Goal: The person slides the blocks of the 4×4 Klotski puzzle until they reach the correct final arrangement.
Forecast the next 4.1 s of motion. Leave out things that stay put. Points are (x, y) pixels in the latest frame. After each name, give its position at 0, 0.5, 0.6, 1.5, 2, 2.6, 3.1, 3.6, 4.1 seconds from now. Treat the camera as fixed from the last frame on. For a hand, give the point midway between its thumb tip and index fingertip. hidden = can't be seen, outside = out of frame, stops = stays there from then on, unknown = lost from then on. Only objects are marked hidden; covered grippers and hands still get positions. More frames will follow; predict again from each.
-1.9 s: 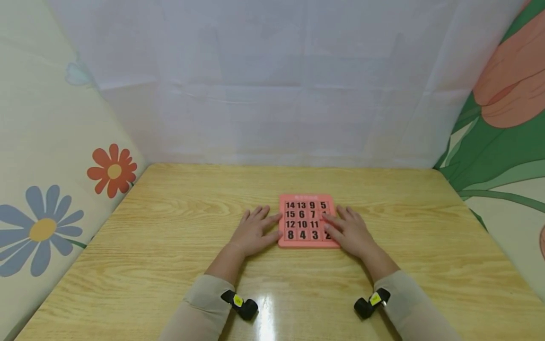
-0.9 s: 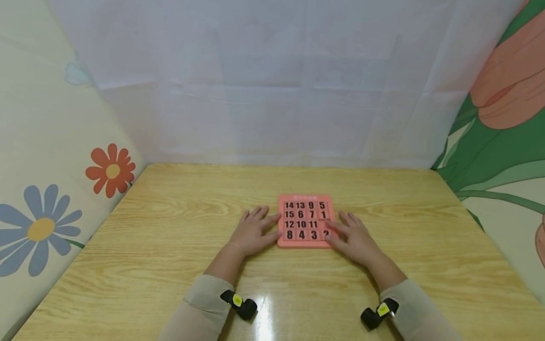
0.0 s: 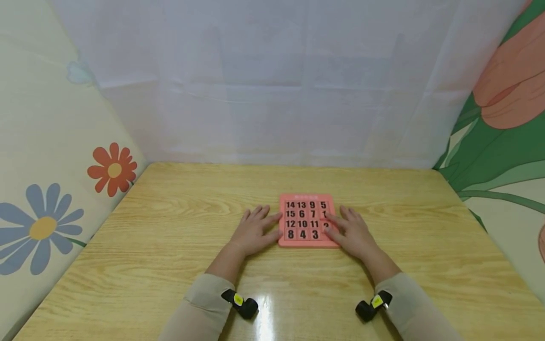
pink number 3 tile: (315, 235) (315, 235) (315, 235) (315, 235) (320, 234) (326, 234) (327, 234) (327, 236) hidden
right hand: (308, 220) (308, 217) (308, 217) (293, 236) unknown

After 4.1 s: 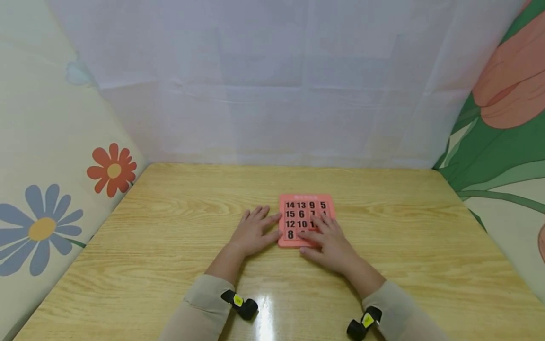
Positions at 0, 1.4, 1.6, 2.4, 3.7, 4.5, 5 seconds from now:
pink number 4 tile: (303, 235) (315, 235) (315, 235) hidden hidden hidden hidden
pink number 8 tile: (290, 235) (290, 235) (290, 235) (290, 234) (297, 235) (303, 235) (303, 235)
right hand: (281, 239) (296, 239) (294, 240) (273, 241) (272, 239) (279, 241) (279, 236)

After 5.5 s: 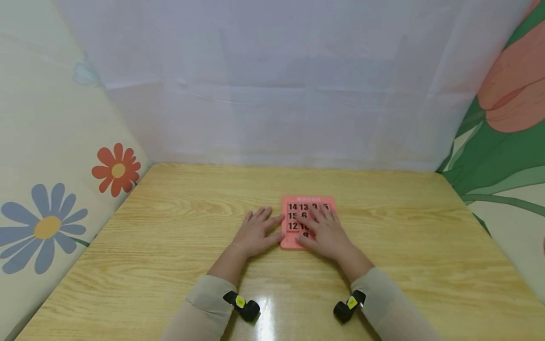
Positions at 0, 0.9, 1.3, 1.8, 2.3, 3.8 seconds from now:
pink number 12 tile: (293, 225) (293, 230) (293, 232) (293, 237) stops

